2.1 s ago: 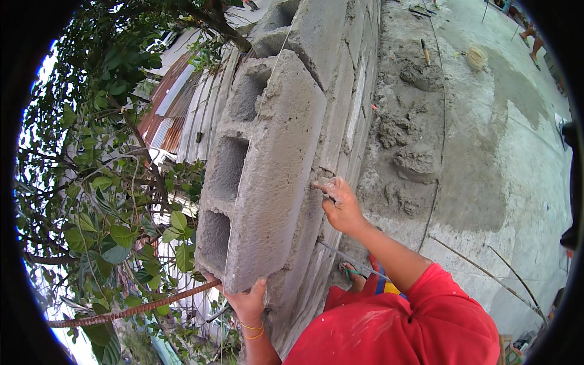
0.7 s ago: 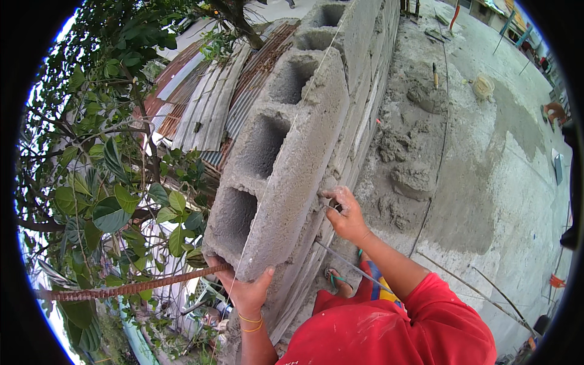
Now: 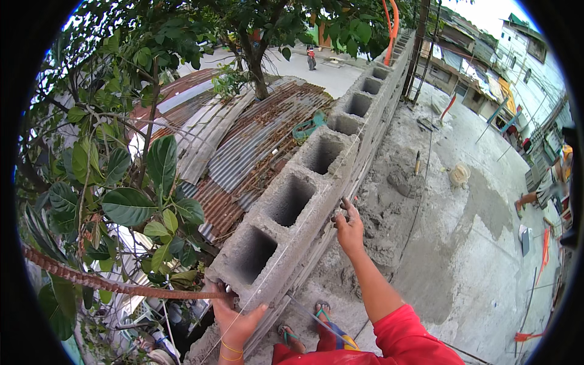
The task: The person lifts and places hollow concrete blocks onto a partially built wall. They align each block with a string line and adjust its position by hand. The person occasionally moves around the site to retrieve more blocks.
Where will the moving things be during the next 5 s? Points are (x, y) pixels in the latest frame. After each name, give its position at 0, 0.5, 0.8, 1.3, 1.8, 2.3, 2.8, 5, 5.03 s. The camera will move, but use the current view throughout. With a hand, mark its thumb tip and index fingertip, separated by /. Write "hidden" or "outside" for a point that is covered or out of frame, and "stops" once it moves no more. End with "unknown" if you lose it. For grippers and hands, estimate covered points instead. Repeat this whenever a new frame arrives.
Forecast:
hollow concrete block: (287, 210) (304, 213) (309, 213) (301, 212) (302, 207) (307, 228) (309, 217) (302, 210) (302, 208)
left hand: (267, 307)/(211, 277) (275, 309)/(222, 277) (274, 310)/(226, 274) (275, 306)/(229, 274) (275, 303)/(233, 273) (278, 300)/(223, 265) (278, 298)/(222, 263) (275, 305)/(228, 269) (273, 306)/(228, 269)
right hand: (337, 214)/(344, 201) (341, 213)/(346, 199) (340, 214)/(345, 200) (357, 205)/(365, 191) (333, 189)/(342, 159) (343, 226)/(349, 201) (348, 221)/(355, 203) (385, 175)/(374, 171) (383, 184)/(373, 181)

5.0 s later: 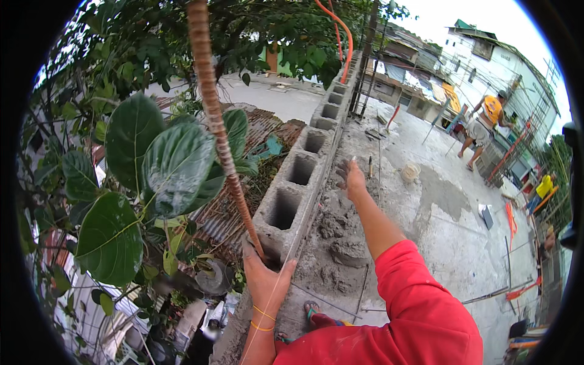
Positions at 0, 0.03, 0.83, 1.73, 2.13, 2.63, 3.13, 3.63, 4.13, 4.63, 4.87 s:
left hand: (295, 262)/(247, 239) (293, 263)/(247, 239) (286, 262)/(247, 237) (289, 275)/(249, 247) (291, 287)/(254, 258) (295, 307)/(277, 286) (329, 328)/(324, 314) (370, 306)/(368, 294) (346, 305)/(345, 295) (376, 304)/(373, 296) (381, 311)/(380, 298)
right hand: (351, 159)/(341, 160) (351, 166)/(342, 168) (379, 298)/(378, 300) (396, 294)/(398, 287) (395, 293)/(395, 290) (394, 297)/(397, 300) (403, 331)/(403, 332) (415, 350)/(412, 349) outside outside outside

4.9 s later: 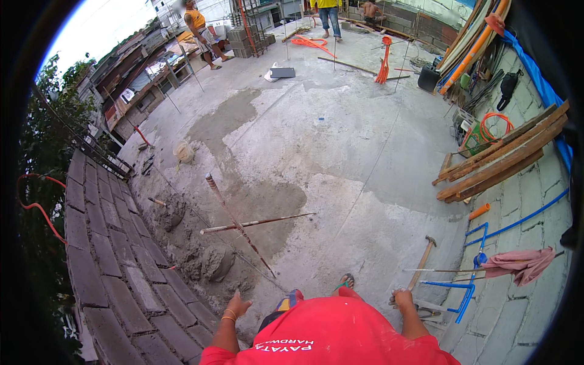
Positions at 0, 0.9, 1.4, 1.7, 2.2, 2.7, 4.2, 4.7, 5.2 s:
pliers: hidden hidden hidden hidden hidden hidden (420, 311) (398, 284) (409, 279)
left hand: (249, 301)/(239, 293) (310, 258)/(307, 265) (342, 251)/(345, 258) (358, 211)/(361, 217) (362, 204)/(365, 210) (409, 234)/(410, 235) (412, 309)/(404, 307) (399, 277)/(396, 272) (393, 284)/(393, 272)
right hand: (393, 291)/(393, 292) (372, 168)/(374, 172) (336, 121)/(338, 125) (336, 104)/(339, 106) (327, 99)/(327, 101) (337, 129)/(339, 130) (312, 192)/(311, 188) (313, 201)/(312, 197) (311, 218)/(310, 213)

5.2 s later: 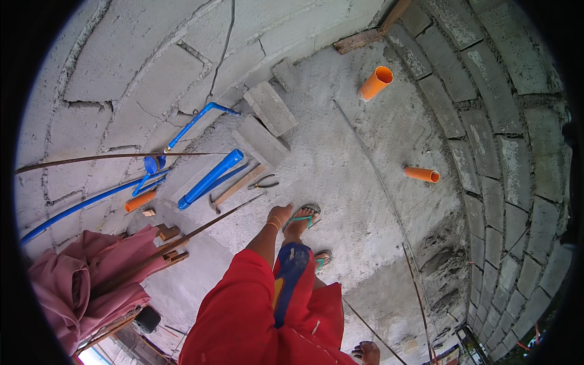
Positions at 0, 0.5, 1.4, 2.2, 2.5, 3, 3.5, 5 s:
hollow concrete block: (261, 141) (261, 141) (252, 149) (412, 257) (453, 294) (414, 308) (479, 255) hidden
left hand: (292, 202)/(284, 211) (256, 242)/(256, 243) (213, 274)/(213, 274) (252, 245)/(255, 238) (421, 245)/(425, 230) (393, 263)/(386, 252) (461, 184)/(454, 178) unknown
right hand: (364, 342)/(362, 342) (354, 237)/(347, 239) (270, 148)/(264, 151) (398, 262)/(397, 263) (437, 312)/(440, 304) (421, 353)/(420, 347) (470, 316)/(471, 310) unknown

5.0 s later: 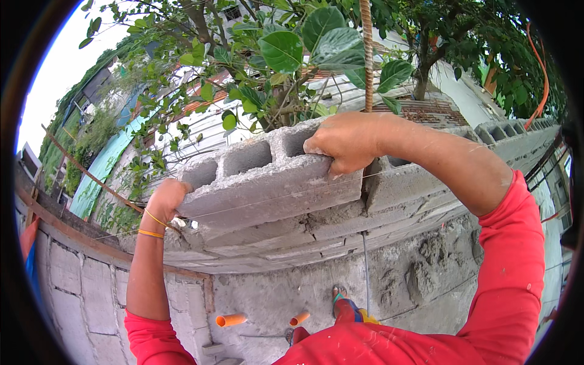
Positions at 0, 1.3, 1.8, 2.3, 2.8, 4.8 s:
hollow concrete block: (269, 178) (277, 198) (278, 196) (276, 196) (277, 192) (291, 211)
left hand: (180, 196)/(184, 193) (197, 213)/(202, 209) (199, 215)/(202, 212) (202, 216)/(208, 212) (202, 245)/(200, 242) (241, 227)/(249, 224)
right hand: (334, 176)/(323, 156) (345, 200)/(337, 184) (346, 194)/(338, 181) (346, 192)/(337, 181) (349, 195)/(339, 182) (380, 172)/(389, 169)

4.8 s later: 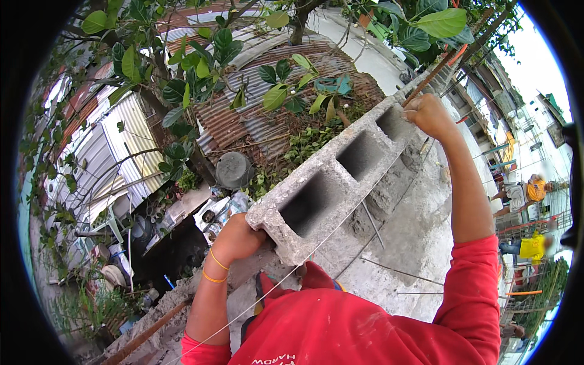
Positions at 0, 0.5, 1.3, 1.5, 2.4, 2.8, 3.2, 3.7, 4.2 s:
hollow concrete block: (338, 178) (337, 174) (332, 164) (330, 161) (321, 167) stops
left hand: (266, 231)/(271, 221) (266, 228)/(271, 218) (262, 230)/(266, 209) (256, 229)/(262, 210) (246, 249)/(231, 220) (299, 320)/(283, 311) outside outside outside
right hand: (406, 116)/(407, 112) (404, 113)/(407, 109) (401, 109)/(404, 108) (401, 110)/(403, 109) (377, 276)/(375, 277) (374, 239)/(371, 239) (359, 243)/(355, 243) (332, 294)/(334, 293) outside

